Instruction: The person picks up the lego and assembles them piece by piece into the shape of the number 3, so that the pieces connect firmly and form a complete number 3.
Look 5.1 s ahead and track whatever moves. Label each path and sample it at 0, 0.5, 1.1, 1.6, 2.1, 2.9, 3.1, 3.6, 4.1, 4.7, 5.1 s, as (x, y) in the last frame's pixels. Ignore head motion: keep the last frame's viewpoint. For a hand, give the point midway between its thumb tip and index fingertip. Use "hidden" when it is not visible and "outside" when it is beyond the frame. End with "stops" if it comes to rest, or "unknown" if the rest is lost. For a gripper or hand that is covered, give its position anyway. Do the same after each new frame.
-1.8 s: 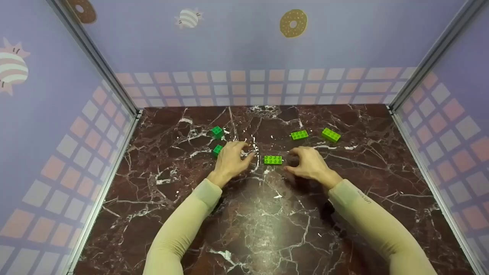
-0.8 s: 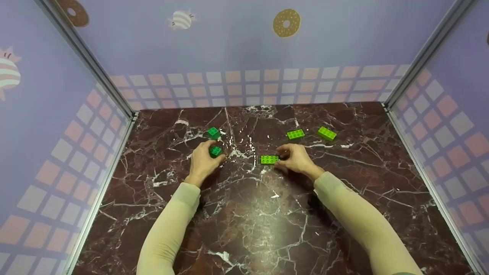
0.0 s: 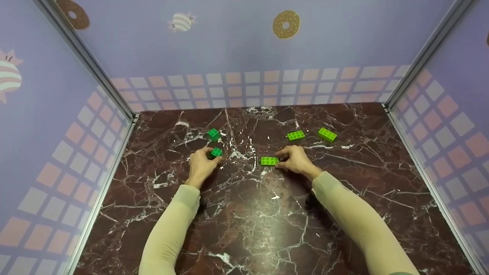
small dark green square lego brick: (216, 153) (219, 152) (226, 151) (234, 150) (243, 150) (259, 150) (263, 151) (268, 153) (272, 154) stops
left hand: (216, 150) (218, 149) (225, 147) (234, 148) (243, 147) (257, 148) (260, 149) (266, 150) (269, 151) stops

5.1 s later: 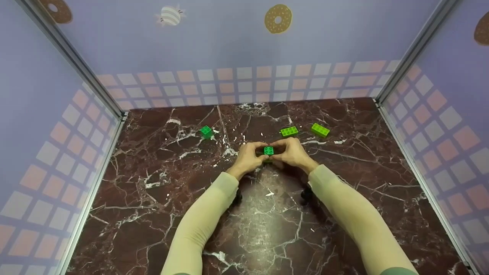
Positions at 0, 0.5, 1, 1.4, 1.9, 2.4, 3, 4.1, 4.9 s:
right hand: (267, 148) (267, 150) (267, 151) (267, 150) (266, 151) (267, 151) (278, 144) (310, 132) (321, 127)

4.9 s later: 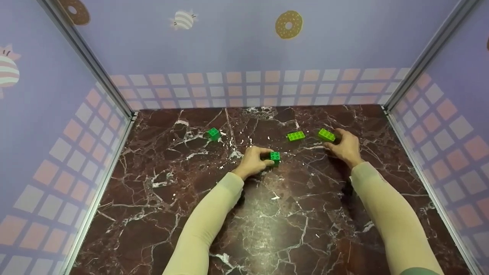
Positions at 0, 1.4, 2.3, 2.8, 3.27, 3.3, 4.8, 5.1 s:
lime green rectangular lego brick: (327, 135) (326, 135) (326, 132) (322, 130) (315, 129) (315, 129) (295, 136) (289, 140)
right hand: (328, 133) (328, 135) (328, 131) (324, 129) (318, 128) (317, 128) (298, 135) (292, 139)

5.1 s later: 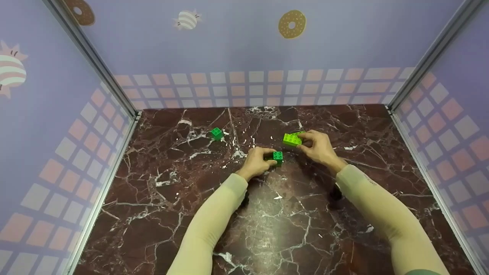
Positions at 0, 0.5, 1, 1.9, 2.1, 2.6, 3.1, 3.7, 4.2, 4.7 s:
lime green rectangular lego brick: (292, 140) (285, 143) (280, 145) (275, 150) (274, 150) (274, 151) stops
left hand: (274, 154) (274, 153) (272, 151) (269, 146) (269, 147) (268, 148) stops
right hand: (295, 138) (288, 141) (283, 142) (277, 147) (277, 147) (276, 148) stops

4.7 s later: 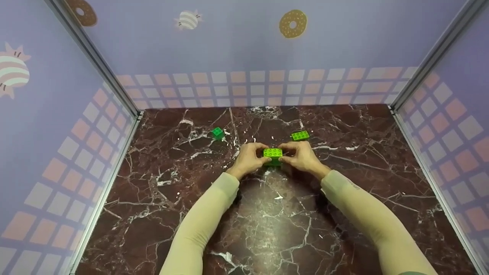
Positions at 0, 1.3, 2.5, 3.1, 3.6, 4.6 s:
left hand: (268, 151) (268, 150) (256, 143) (241, 136) (225, 128) (215, 129)

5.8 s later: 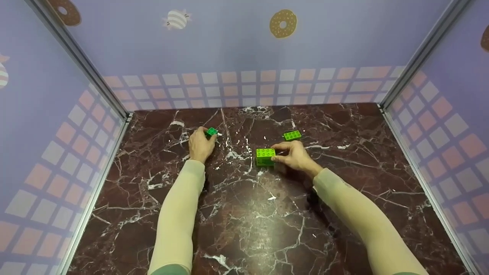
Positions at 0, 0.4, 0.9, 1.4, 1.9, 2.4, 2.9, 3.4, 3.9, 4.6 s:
small dark green square lego brick: (212, 132) (214, 132) (218, 131) (227, 132) (236, 133) (244, 132) (251, 133) (259, 136) (265, 139) (271, 143)
left hand: (209, 130) (211, 129) (215, 128) (225, 129) (233, 130) (242, 130) (250, 131) (257, 135) (264, 137) (269, 142)

